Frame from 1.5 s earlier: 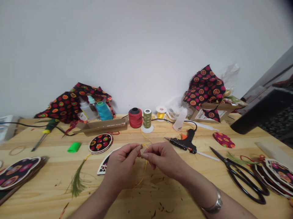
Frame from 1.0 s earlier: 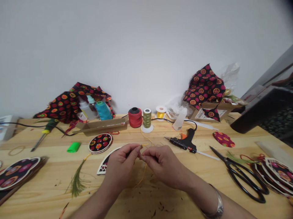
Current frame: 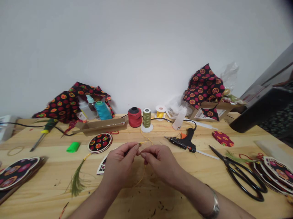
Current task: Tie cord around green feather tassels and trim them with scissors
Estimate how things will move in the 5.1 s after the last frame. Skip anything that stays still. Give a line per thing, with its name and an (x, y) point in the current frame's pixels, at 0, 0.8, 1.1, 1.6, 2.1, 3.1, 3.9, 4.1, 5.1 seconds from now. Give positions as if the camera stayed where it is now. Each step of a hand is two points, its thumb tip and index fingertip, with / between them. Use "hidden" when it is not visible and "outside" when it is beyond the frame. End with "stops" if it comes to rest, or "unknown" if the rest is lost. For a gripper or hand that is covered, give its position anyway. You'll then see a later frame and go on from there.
yellow cord with green tassel: (141, 145) (151, 156) (146, 148) (145, 148) (149, 154) (146, 150) stops
left hand: (139, 146)/(141, 149) (150, 156)/(148, 165) (145, 151)/(145, 155) (145, 150)/(145, 156) (149, 156)/(148, 161) (146, 153)/(146, 156) (146, 151)/(149, 155) (146, 149)/(149, 157) (148, 152)/(148, 155)
right hand: (144, 154)/(143, 164) (146, 151)/(146, 151) (147, 150)/(142, 148) (147, 148)/(144, 148) (145, 151)/(146, 150) (149, 153)/(144, 150) (148, 149)/(147, 149) stops

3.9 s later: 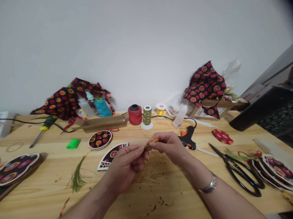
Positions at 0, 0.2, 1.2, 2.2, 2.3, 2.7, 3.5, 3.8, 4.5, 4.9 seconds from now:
yellow cord with green tassel: (148, 145) (148, 145) (149, 146) (142, 141) (142, 141) (142, 141) (149, 146) (143, 142) stops
left hand: (147, 147)/(150, 152) (147, 146)/(150, 153) (149, 148)/(149, 152) (141, 142)/(141, 147) (141, 142)/(141, 147) (141, 142)/(141, 148) (146, 149)/(148, 156) (142, 144)/(143, 150) stops
right hand: (149, 145)/(148, 146) (149, 146)/(148, 147) (148, 147)/(147, 147) (148, 150)/(146, 156) (148, 150)/(149, 158) (148, 153)/(153, 162) (149, 148)/(149, 153) (148, 151)/(145, 158) (151, 155)/(145, 158) (152, 157)/(152, 164)

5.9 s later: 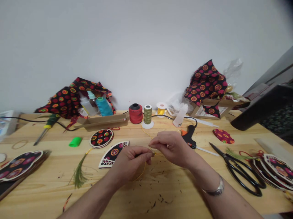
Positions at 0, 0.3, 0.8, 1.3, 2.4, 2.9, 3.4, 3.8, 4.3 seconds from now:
yellow cord with green tassel: (152, 154) (152, 149) (145, 141) (144, 142) (150, 147) (145, 142) (146, 144) (151, 153) (147, 143)
left hand: (151, 154)/(152, 163) (150, 151)/(149, 159) (144, 143)/(145, 149) (142, 144)/(143, 150) (146, 150)/(148, 157) (142, 145)/(144, 149) (144, 146)/(147, 150) (150, 153)/(151, 160) (145, 145)/(146, 152)
right hand: (154, 144)/(150, 148) (150, 144)/(149, 147) (149, 148)/(148, 151) (149, 150)/(148, 154) (150, 146)/(149, 150) (146, 150)/(144, 153) (151, 150)/(148, 155) (153, 146)/(151, 151) (148, 144)/(147, 148)

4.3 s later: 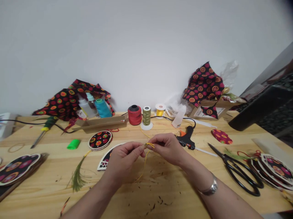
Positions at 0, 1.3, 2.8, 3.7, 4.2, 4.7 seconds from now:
yellow cord with green tassel: (146, 145) (145, 143) (142, 140) (142, 141) (146, 152) (148, 145)
left hand: (144, 147)/(145, 154) (143, 145)/(145, 150) (141, 142)/(141, 150) (140, 143)/(141, 147) (148, 153)/(150, 159) (144, 149)/(146, 156)
right hand: (147, 146)/(146, 149) (145, 142)/(145, 145) (145, 146)/(142, 151) (144, 151)/(143, 158) (152, 149)/(147, 153) (150, 146)/(149, 151)

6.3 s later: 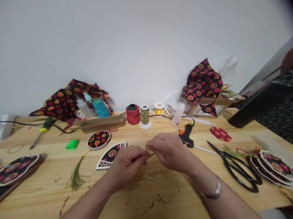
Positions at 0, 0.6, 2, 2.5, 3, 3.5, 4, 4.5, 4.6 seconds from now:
yellow cord with green tassel: (151, 153) (141, 141) (142, 143) (150, 151) (138, 138) (138, 139) (142, 143) (151, 153) (151, 155)
left hand: (147, 156)/(152, 161) (138, 144)/(140, 150) (141, 145)/(143, 149) (146, 153)/(148, 160) (137, 140)/(137, 147) (136, 141)/(137, 147) (140, 145)/(143, 148) (147, 154)/(150, 162) (147, 156)/(149, 166)
right hand: (154, 147)/(149, 152) (146, 150)/(145, 157) (148, 153)/(144, 155) (149, 143)/(146, 148) (147, 149)/(147, 154) (149, 154)/(144, 158) (150, 154)/(145, 157) (153, 144)/(149, 149) (151, 143)/(148, 149)

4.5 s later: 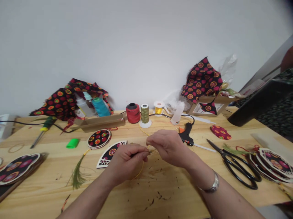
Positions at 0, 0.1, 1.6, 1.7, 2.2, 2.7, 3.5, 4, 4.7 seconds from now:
yellow cord with green tassel: (151, 151) (151, 153) (137, 135) (136, 135) (135, 134) (132, 132) (129, 131) (132, 136) (130, 134)
large black scissors: (233, 162) (233, 162) (233, 162) (233, 162) (230, 160) (223, 162) (158, 176) (150, 170) (171, 168)
left hand: (147, 152)/(150, 160) (148, 154)/(150, 164) (135, 137)/(135, 141) (136, 139)/(135, 140) (135, 136)/(134, 140) (132, 135)/(132, 139) (129, 134)/(128, 138) (130, 138)/(127, 145) (129, 138)/(127, 142)
right hand: (153, 142)/(149, 147) (151, 141)/(148, 147) (148, 148)/(141, 151) (160, 145)/(150, 139) (242, 169)/(232, 160) (224, 167)/(225, 163) (159, 160)/(145, 195) (154, 147)/(137, 184) (162, 170)/(174, 180)

